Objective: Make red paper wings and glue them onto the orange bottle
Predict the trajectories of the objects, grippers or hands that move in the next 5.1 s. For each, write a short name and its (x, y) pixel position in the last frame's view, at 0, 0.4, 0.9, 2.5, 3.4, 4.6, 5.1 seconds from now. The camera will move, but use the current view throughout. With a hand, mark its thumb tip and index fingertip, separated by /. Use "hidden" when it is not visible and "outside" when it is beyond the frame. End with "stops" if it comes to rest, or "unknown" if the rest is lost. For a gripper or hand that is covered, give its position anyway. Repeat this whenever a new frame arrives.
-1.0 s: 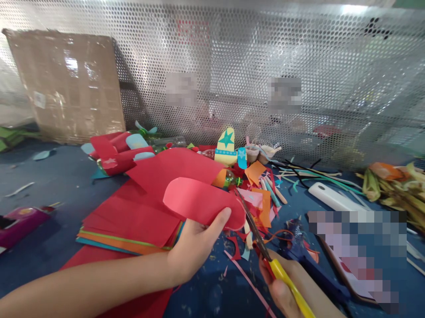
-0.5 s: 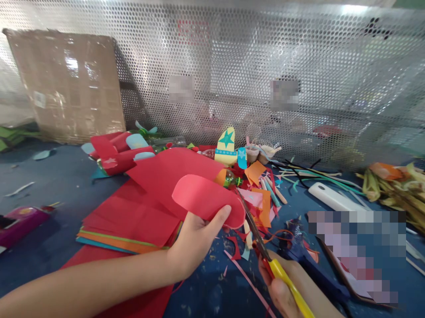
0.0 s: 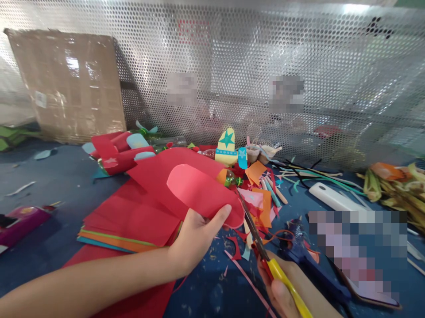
red paper wing cutout: (205, 194) (205, 197) (202, 196) (207, 200) (214, 199) (216, 192) (218, 195)
left hand: (229, 206)/(225, 219) (231, 211)/(230, 213) (231, 212)/(230, 213) (231, 211)/(230, 212) (231, 209)/(231, 217) (232, 205)/(233, 205) (231, 205)/(232, 202)
right hand: (270, 280)/(262, 289) (254, 289)/(245, 268) (288, 303)/(243, 268) (279, 282)/(249, 273) (271, 279)/(253, 279) (269, 275)/(257, 286) (265, 274)/(260, 290)

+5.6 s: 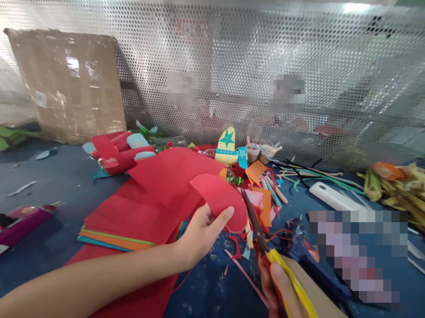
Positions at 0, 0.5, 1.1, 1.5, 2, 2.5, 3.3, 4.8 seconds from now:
red paper wing cutout: (222, 198) (241, 229) (237, 247) (231, 265) (226, 254) (237, 251) (247, 245) (252, 250)
scissors with yellow and red handles: (268, 253) (282, 245) (284, 242) (267, 233) (266, 240) (279, 236) stops
left hand: (237, 208)/(239, 210) (236, 209)/(245, 219) (241, 216)/(236, 210) (247, 242)/(244, 230) (244, 225)/(241, 223) (246, 223)/(244, 224) (247, 247)/(232, 262) (250, 274)/(243, 273)
right hand: (271, 267)/(256, 282) (252, 250)/(255, 246) (260, 246)/(261, 246) (272, 242)/(269, 232) (269, 251)/(280, 259) (264, 266)/(239, 255) (253, 247)/(264, 255) (263, 239)/(272, 255)

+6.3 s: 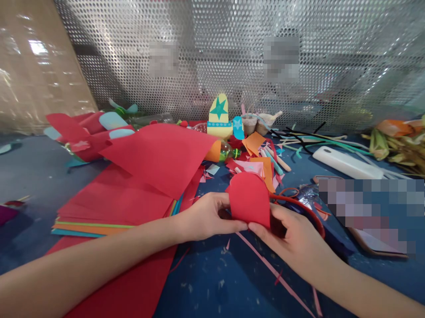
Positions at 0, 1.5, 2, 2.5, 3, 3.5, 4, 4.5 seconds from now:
red paper wing cutout: (250, 201) (251, 189) (252, 196) (255, 183) (263, 193) (254, 197) (250, 180) (251, 182)
left hand: (249, 229)/(253, 216) (248, 216)/(249, 205) (249, 223)/(253, 210) (244, 206)/(244, 199) (247, 218)/(244, 211) (250, 222)/(251, 209) (244, 201)/(242, 206) (237, 187)/(246, 206)
right hand: (253, 222)/(252, 222) (257, 215)/(259, 221) (254, 220)/(251, 220) (260, 209)/(269, 222) (252, 217)/(252, 216) (253, 220)/(247, 216) (263, 205)/(262, 221) (265, 204)/(260, 220)

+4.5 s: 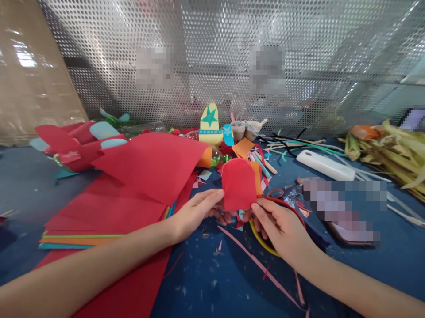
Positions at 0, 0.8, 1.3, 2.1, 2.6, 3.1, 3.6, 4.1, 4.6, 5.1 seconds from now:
red paper wing cutout: (239, 185) (241, 198) (244, 199) (237, 190) (242, 195) (245, 192) (250, 188) (245, 227) (237, 216) (239, 196)
left hand: (227, 191)/(236, 209) (239, 227)/(243, 227) (239, 226)/(239, 233) (236, 220)/(238, 221) (238, 222)/(243, 212) (234, 216)/(235, 213) (223, 202)/(222, 204) (240, 221)/(246, 210) (234, 209)/(237, 206) (219, 186)/(223, 186)
right hand: (252, 206)/(249, 221) (243, 223)/(242, 225) (251, 226)/(245, 221) (248, 218)/(250, 220) (245, 221)/(245, 224) (245, 218)/(245, 220) (247, 214)/(244, 210) (245, 221)/(246, 222) (243, 224)/(243, 222) (262, 204)/(254, 198)

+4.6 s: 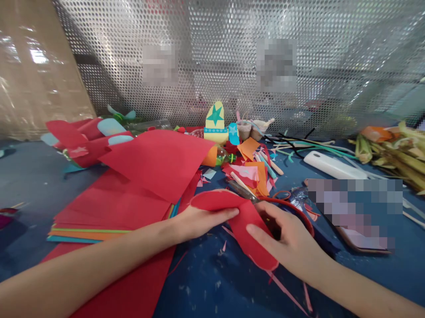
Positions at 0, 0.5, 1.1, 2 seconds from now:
red paper wing cutout: (242, 216) (245, 196) (250, 178) (207, 165)
scissors with yellow and red handles: (269, 202) (269, 202) (269, 202) (261, 219)
left hand: (240, 209)/(243, 206) (225, 185)/(229, 185) (228, 187)/(229, 184) (206, 171)/(206, 172)
right hand: (249, 225)/(248, 222) (269, 205)/(260, 199) (288, 179)/(290, 171) (272, 231)/(280, 232)

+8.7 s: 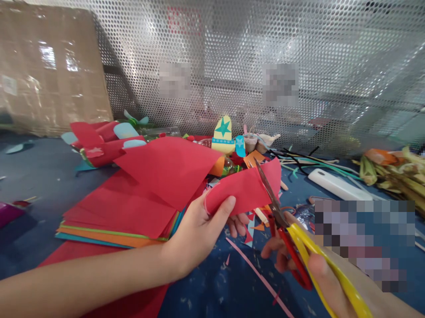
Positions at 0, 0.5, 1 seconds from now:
red paper wing cutout: (243, 188) (236, 191) (233, 194)
left hand: (238, 198)/(249, 220) (236, 197)/(247, 217) (229, 193)/(235, 209)

